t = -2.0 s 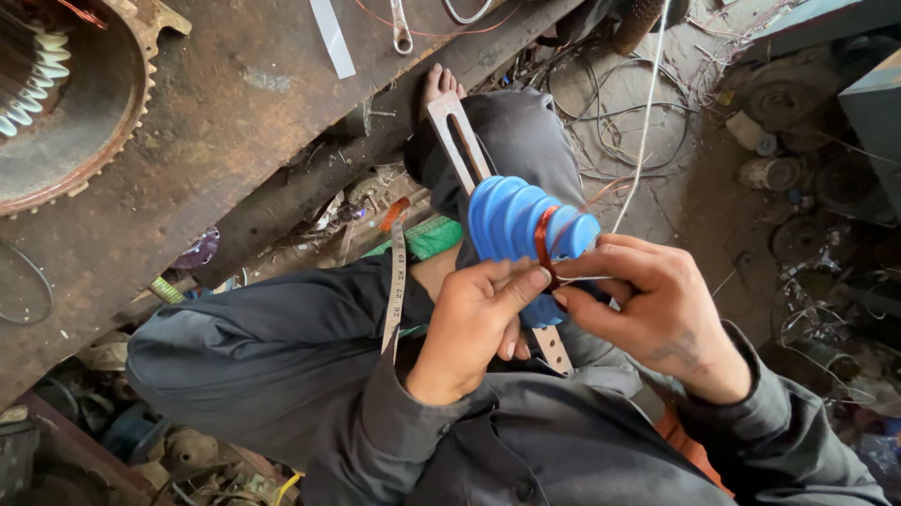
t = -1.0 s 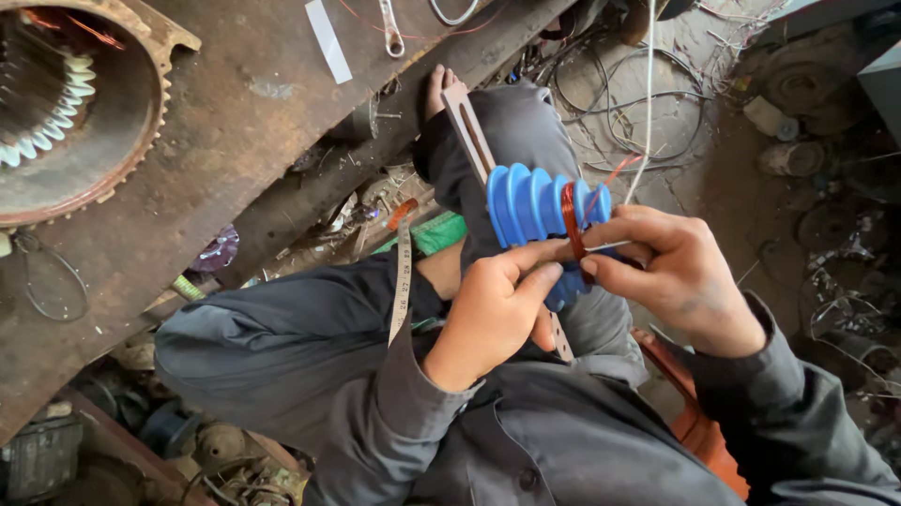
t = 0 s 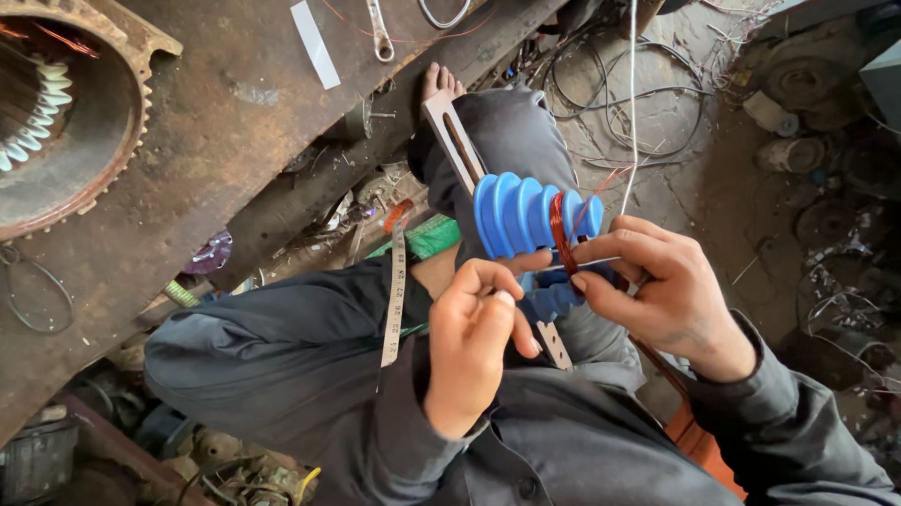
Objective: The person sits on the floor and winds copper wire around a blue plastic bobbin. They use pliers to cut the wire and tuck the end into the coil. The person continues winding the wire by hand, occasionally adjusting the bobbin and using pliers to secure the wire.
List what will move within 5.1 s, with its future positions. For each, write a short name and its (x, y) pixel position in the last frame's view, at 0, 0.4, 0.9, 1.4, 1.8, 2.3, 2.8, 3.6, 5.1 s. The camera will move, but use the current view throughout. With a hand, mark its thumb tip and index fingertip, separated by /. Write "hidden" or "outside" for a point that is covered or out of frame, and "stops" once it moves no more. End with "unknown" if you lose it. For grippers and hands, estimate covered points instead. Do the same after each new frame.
blue stepped bobbin on slotted metal bar: (532, 225) (526, 225) (532, 224) (529, 223) (529, 221) (522, 222) (525, 222) (521, 226) (514, 228)
copper wire coil: (560, 229) (555, 230) (555, 233) (546, 242) (545, 243) (534, 232) (542, 224) (536, 236) (523, 240)
white string: (633, 112) (631, 116) (645, 124) (649, 130) (663, 133) (635, 126) (642, 127) (638, 129) (632, 148)
left hand: (507, 297)/(514, 296) (541, 283)/(541, 251) (590, 314)/(554, 317) (576, 291)/(591, 266) (580, 289)/(584, 272) (570, 284)/(538, 277) (557, 297)/(560, 272) (561, 306)/(549, 310) (510, 299)/(518, 303)
right hand: (583, 283)/(579, 258) (578, 285)/(574, 259) (576, 294)/(589, 279) (578, 319)/(588, 297) (595, 313)/(602, 291) (588, 285)/(609, 257) (579, 310)/(577, 291) (585, 299)/(588, 300) (573, 348)/(566, 338)

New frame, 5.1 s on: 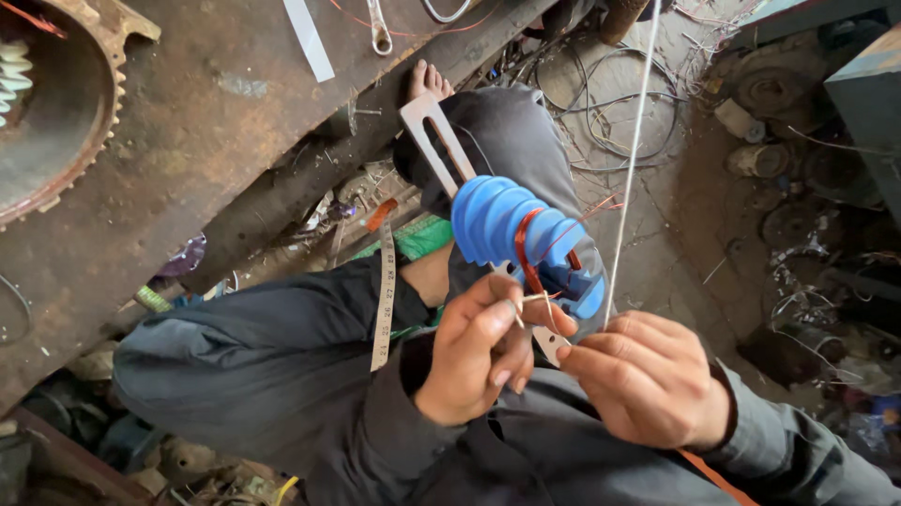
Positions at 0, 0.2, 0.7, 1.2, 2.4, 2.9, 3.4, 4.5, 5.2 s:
blue stepped bobbin on slotted metal bar: (512, 232) (542, 222) (556, 214) (547, 217) (524, 227) (526, 226) (521, 226) (528, 228) (538, 244)
copper wire coil: (522, 245) (564, 232) (576, 225) (567, 228) (541, 236) (539, 233) (536, 237) (540, 240) (557, 247)
white string: (633, 152) (647, 155) (667, 141) (662, 137) (643, 140) (651, 142) (645, 139) (651, 117) (661, 128)
left hand: (508, 304)/(517, 308) (567, 302)/(575, 305) (592, 315)/(584, 304) (586, 324)/(568, 307) (536, 312)/(536, 291) (547, 288)/(540, 275) (547, 306)/(537, 296) (539, 317)/(530, 305) (562, 320)/(550, 320)
right hand: (573, 354)/(568, 345) (598, 357)/(601, 357) (610, 300)/(602, 281) (613, 269)/(624, 272) (587, 294)/(589, 286) (569, 312)/(571, 298) (572, 280)/(585, 281) (624, 230)/(629, 223) (589, 310)/(576, 309)

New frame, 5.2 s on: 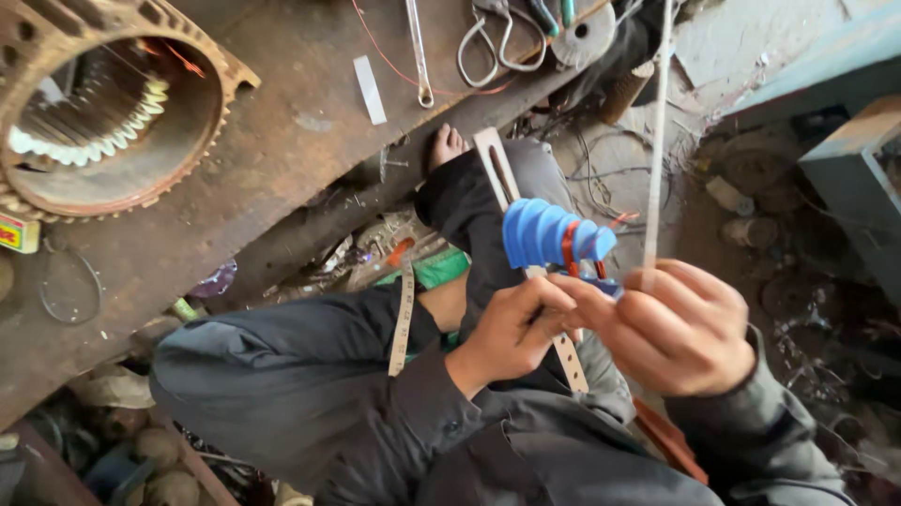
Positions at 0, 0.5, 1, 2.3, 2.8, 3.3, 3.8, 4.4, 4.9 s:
blue stepped bobbin on slotted metal bar: (552, 242) (555, 222) (554, 210) (561, 217) (566, 219) (572, 219) (571, 219) (538, 235) (531, 239)
copper wire coil: (569, 245) (573, 219) (573, 205) (586, 214) (585, 219) (589, 221) (588, 228) hidden hidden
green-handled pliers: (552, 13) outside hidden (675, 279) (651, 267) (641, 268) (679, 261) (520, 296) (519, 311)
white string: (659, 141) (564, 118) (554, 126) (586, 148) (557, 136) (574, 141) (549, 138) (604, 30) (614, 12)
left hand: (572, 310)/(561, 310) (572, 262)/(570, 256) (564, 257)/(566, 253) (593, 273)/(593, 273) (576, 258)/(579, 261) (578, 255)/(580, 257) (547, 248)/(551, 239) (518, 272)/(495, 215) (506, 282)/(481, 191)
right hand: (598, 292)/(587, 287) outside (648, 40)/(659, 30) (722, 298)/(720, 278) (709, 277)/(695, 259) (707, 261)/(693, 243) (674, 254)/(669, 221) (572, 298)/(568, 281) (568, 307)/(564, 302)

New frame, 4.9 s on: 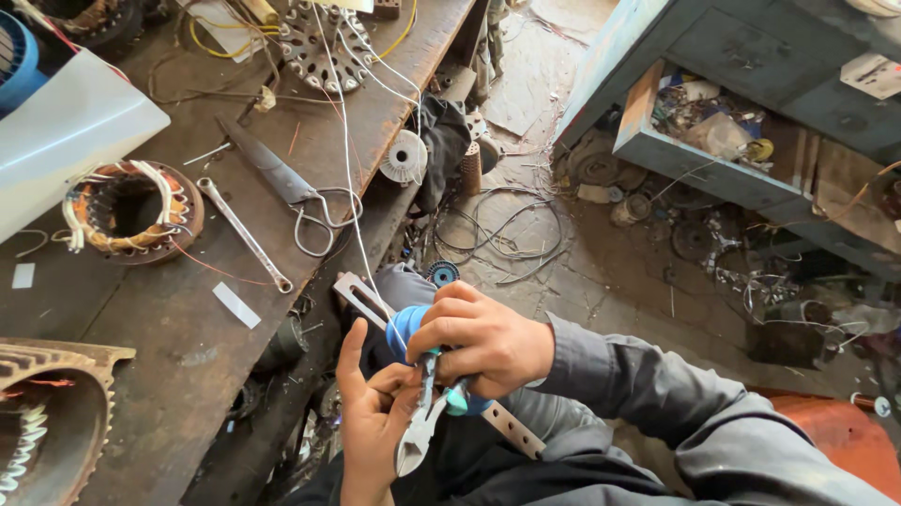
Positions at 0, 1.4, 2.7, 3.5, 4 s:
blue stepped bobbin on slotted metal bar: (417, 337) (413, 345) (428, 365) (375, 453) outside
copper wire coil: hidden hidden (422, 361) (377, 459) outside
green-handled pliers: (427, 403) (426, 396) (451, 367) (343, 97) (327, 136)
white string: (349, 176) (364, 175) (358, 194) (374, 60) (362, 68)
left hand: (416, 383)/(358, 327) (412, 373)/(404, 361) (375, 349)/(346, 322) (234, 463)/(296, 417) outside
right hand: (456, 376)/(443, 377) (445, 375)/(444, 359) (429, 340)/(453, 336) (350, 122)/(358, 105) (379, 321)/(351, 314)

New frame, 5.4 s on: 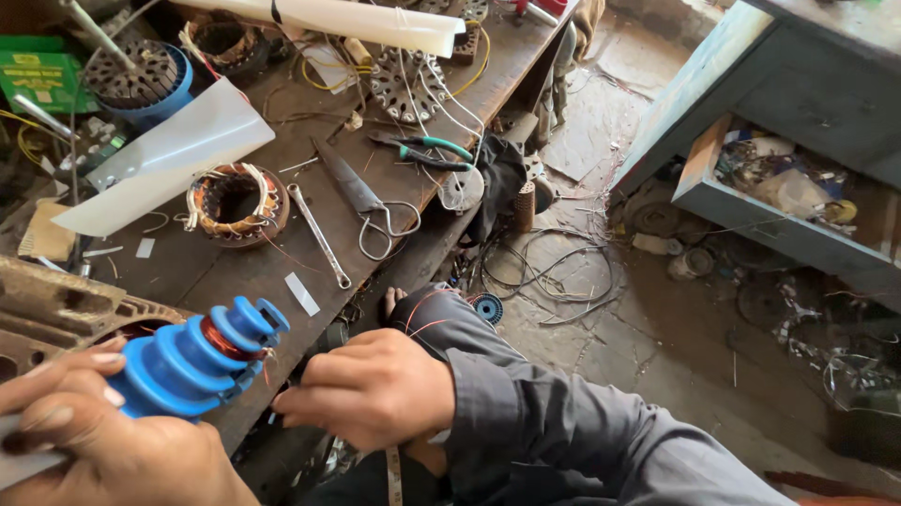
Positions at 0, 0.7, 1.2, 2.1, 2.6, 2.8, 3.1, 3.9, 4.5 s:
blue stepped bobbin on slotted metal bar: (190, 360) (186, 324) (209, 347) (168, 348) (118, 382) (116, 376) (57, 404) (117, 425) (163, 387)
copper wire coil: (221, 340) (218, 307) (247, 329) (233, 314) (202, 341) (201, 334) (185, 352) (182, 403) (211, 368)
left hand: (68, 401)/(140, 415) (49, 256)/(104, 254) (117, 283)/(151, 272) (64, 291)/(123, 276) outside/(80, 306) (3, 331)/(89, 305) outside/(29, 345) (39, 362)/(97, 335) (15, 389)/(60, 355)
right hand: (300, 426)/(283, 403) (317, 392)/(293, 374) (254, 289)/(245, 273) (231, 249)/(230, 239) (183, 269)/(190, 262) (176, 271)/(186, 257) (188, 295)/(204, 286) (140, 378)/(164, 372) (188, 334)/(225, 333)

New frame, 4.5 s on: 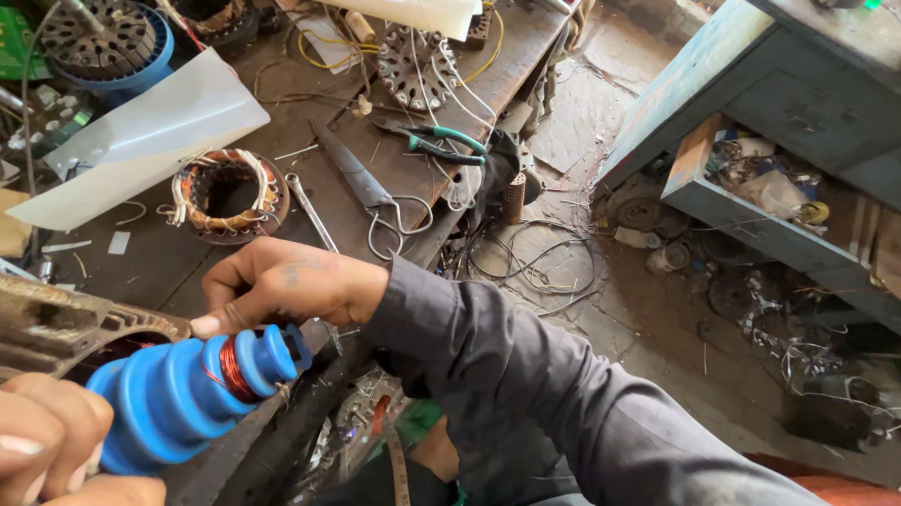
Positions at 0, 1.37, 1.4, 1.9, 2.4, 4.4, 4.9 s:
blue stepped bobbin on slotted metal bar: (190, 394) hidden hidden hidden (182, 295) hidden (208, 289)
copper wire coil: (234, 370) (277, 210) (277, 209) (241, 223) (187, 282) (169, 297) (254, 248)
right hand: (201, 331)/(239, 330) (250, 221)/(256, 250) (254, 215)/(261, 246) (281, 294)/(298, 296) (255, 339)/(261, 322) (268, 352)/(267, 342) (304, 303)/(299, 304)

